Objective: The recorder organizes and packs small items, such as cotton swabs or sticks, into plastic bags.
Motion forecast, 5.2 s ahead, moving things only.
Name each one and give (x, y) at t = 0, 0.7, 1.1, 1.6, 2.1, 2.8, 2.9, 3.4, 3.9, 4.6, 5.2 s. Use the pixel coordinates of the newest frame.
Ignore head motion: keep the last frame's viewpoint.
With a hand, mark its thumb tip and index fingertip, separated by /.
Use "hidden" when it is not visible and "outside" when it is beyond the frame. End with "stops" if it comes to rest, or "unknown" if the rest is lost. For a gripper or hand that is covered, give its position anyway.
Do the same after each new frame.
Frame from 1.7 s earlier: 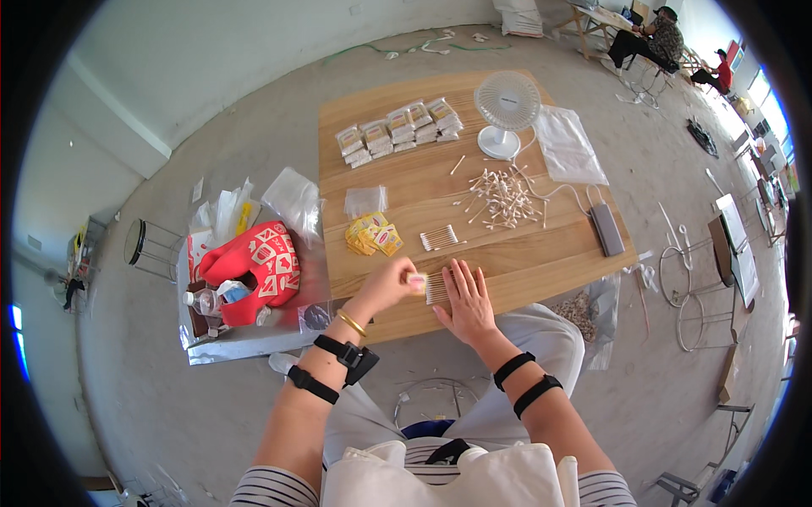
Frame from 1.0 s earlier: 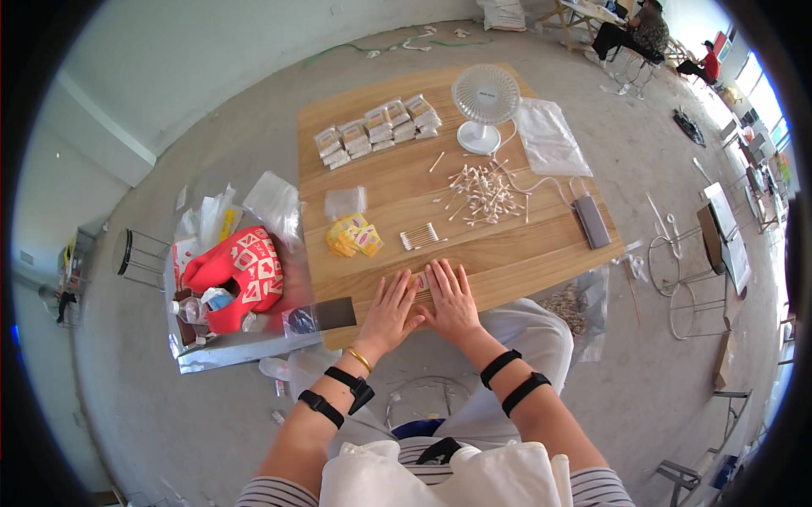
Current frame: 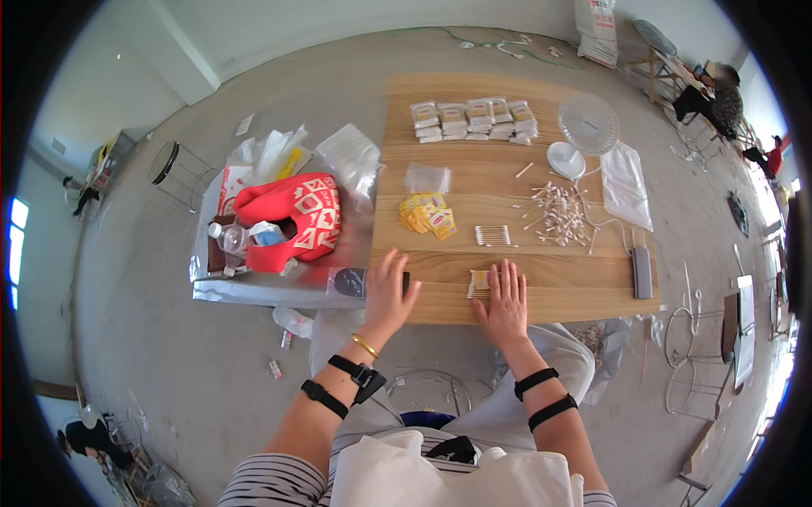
yellow label card: (481, 280) (399, 274) (387, 280) hidden hidden hidden (369, 279) (364, 278) (362, 279) stops
bunch of cotton swabs: (481, 288) (400, 281) (387, 286) hidden hidden hidden (369, 285) (363, 284) stops
bunch of cotton swabs: (492, 234) (492, 234) (492, 234) (492, 234) (492, 234) (492, 234) (492, 234) (492, 234) (491, 235) (490, 248) (481, 271)
left hand: (415, 283)/(404, 256) (377, 283)/(364, 278) (372, 280)/(361, 279) (373, 280)/(367, 281) (376, 280)/(367, 284) (369, 277)/(362, 279) (356, 268)/(351, 270) (351, 261)/(353, 278) (362, 271)/(350, 253) (488, 281)/(482, 241) (482, 305)/(474, 262)
right hand: (474, 300)/(493, 266) (403, 293)/(412, 258) (391, 297)/(396, 264) unknown

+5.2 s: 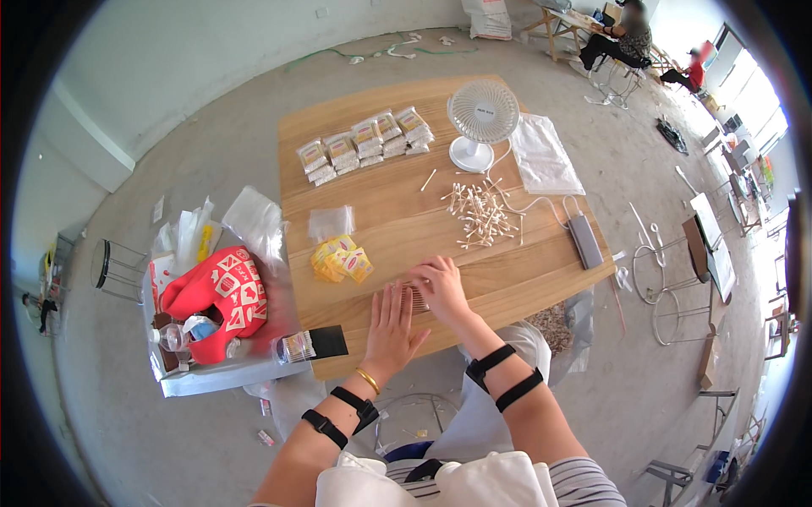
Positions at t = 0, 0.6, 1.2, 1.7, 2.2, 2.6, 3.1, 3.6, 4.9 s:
bunch of cotton swabs: (414, 299) (413, 299) (412, 299) (403, 302) (406, 303) (377, 317) (344, 333) (350, 333) (351, 336)
left hand: (427, 330)/(406, 291) (419, 310)/(404, 274) (422, 318)/(406, 281) (408, 318)/(374, 282) (421, 318)/(397, 283) (374, 315)/(348, 287) (281, 341)/(266, 327) (373, 352)/(346, 321) (365, 352)/(342, 320)
right hand: (418, 280)/(413, 275) (411, 276)/(403, 264) (450, 280)/(438, 268) (406, 322)/(421, 276) (403, 318)/(414, 277) unknown

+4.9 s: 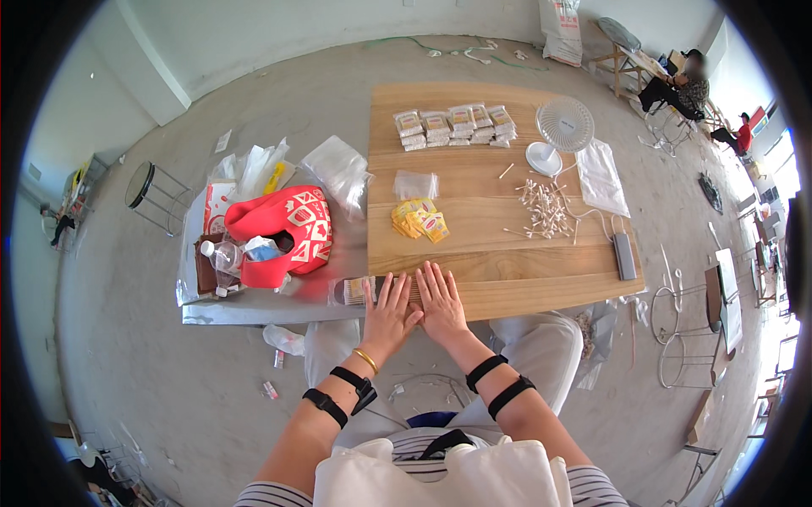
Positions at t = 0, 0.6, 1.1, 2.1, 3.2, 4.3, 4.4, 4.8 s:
bunch of cotton swabs: (357, 293) (362, 293) (364, 293) (368, 292) (353, 277) (359, 281) (370, 279) (363, 289)
bunch of cotton swabs: (415, 290) (398, 289) (383, 288) (365, 290) (354, 280) (360, 285) (372, 283) (365, 294)
small clear plastic bag: (351, 292) (360, 291) (363, 291) (365, 291) (348, 279) (357, 284) (365, 283) (357, 294)
left hand: (421, 310)/(405, 277) (340, 268)/(342, 289) (349, 269)/(354, 284) (342, 269)/(345, 279) (331, 303)/(326, 287) (376, 296)/(372, 281) (384, 296)/(379, 281) (384, 302)/(377, 287)

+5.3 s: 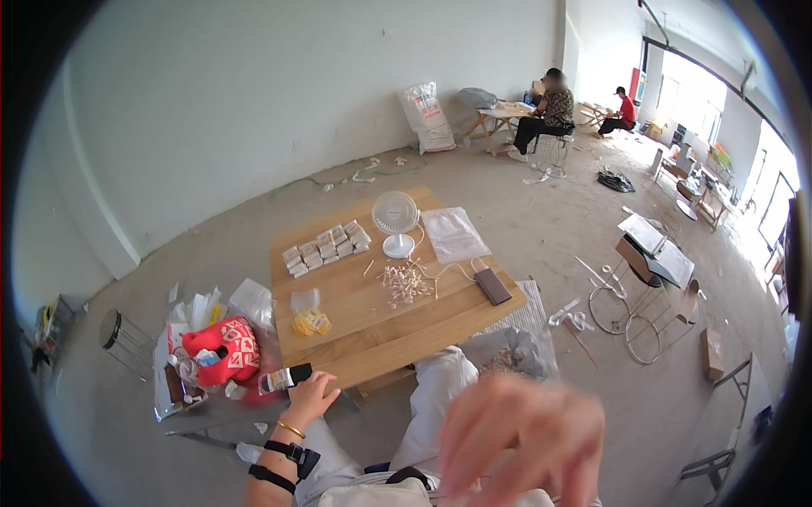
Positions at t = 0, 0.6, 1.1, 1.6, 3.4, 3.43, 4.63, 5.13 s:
bunch of cotton swabs: hidden hidden (404, 307) (379, 343) (387, 342) stops
left hand: (339, 393)/(332, 381) (381, 368)/(375, 345) (400, 344)/(387, 320) (391, 378)/(380, 352) (381, 351)/(377, 330) stops
right hand: outside/(476, 500) (409, 323)/(409, 312) (406, 302)/(398, 297) (380, 339)/(375, 332) (406, 307)/(412, 293) (408, 307)/(412, 293) (401, 331)/(397, 319) (413, 322)/(410, 319)

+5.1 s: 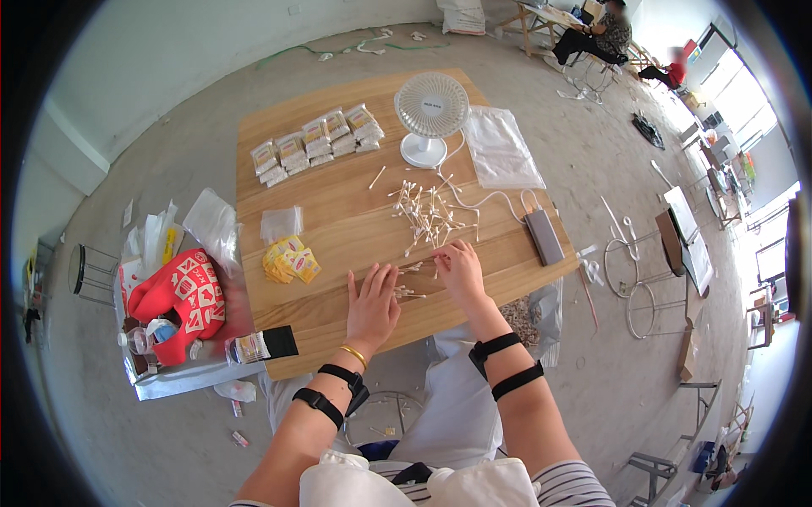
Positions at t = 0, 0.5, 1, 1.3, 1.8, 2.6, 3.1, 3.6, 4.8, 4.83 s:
bunch of cotton swabs: (406, 288) (406, 286) (407, 285) (401, 288) (390, 287) (391, 291) stops
left hand: (391, 300)/(395, 268) (391, 301)/(395, 275) (391, 299)/(395, 270) (390, 300)/(386, 267) (392, 301)/(387, 267) (406, 317)/(379, 276) unknown
right hand: (436, 260)/(433, 254) (432, 253)/(453, 246) (446, 264)/(447, 259) (412, 272)/(408, 266) (399, 269)/(390, 262) (426, 281)/(430, 263) stops

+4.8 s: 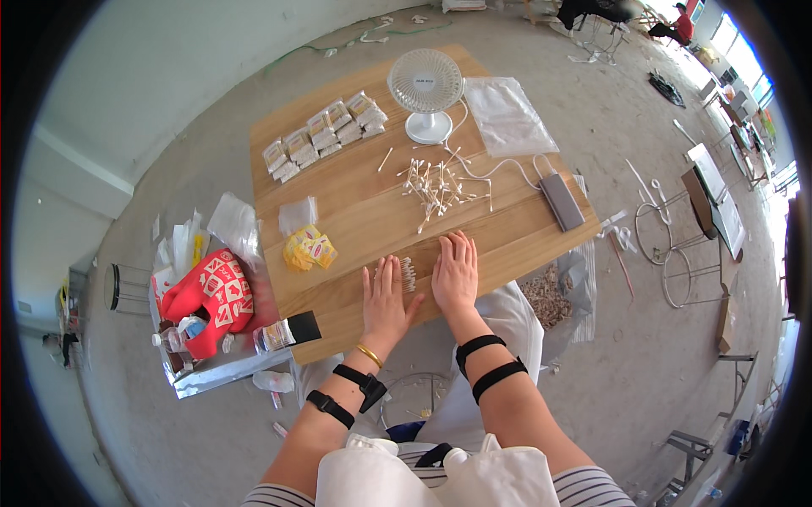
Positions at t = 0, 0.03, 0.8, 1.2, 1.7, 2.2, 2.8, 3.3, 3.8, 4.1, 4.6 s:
left hand: (423, 294)/(393, 257) (423, 295)/(394, 258) (417, 302)/(396, 266) (417, 302)/(398, 269) (410, 299)/(375, 266) (403, 304)/(368, 273) unknown
right hand: (440, 258)/(444, 237) (440, 258)/(444, 237) (415, 260)/(411, 254) (423, 252)/(421, 248) (422, 278)/(417, 254) (431, 245)/(430, 237) (427, 237)/(428, 233) (413, 268)/(411, 256) (400, 301)/(406, 257) (410, 282)/(405, 254) (438, 237)/(440, 232)

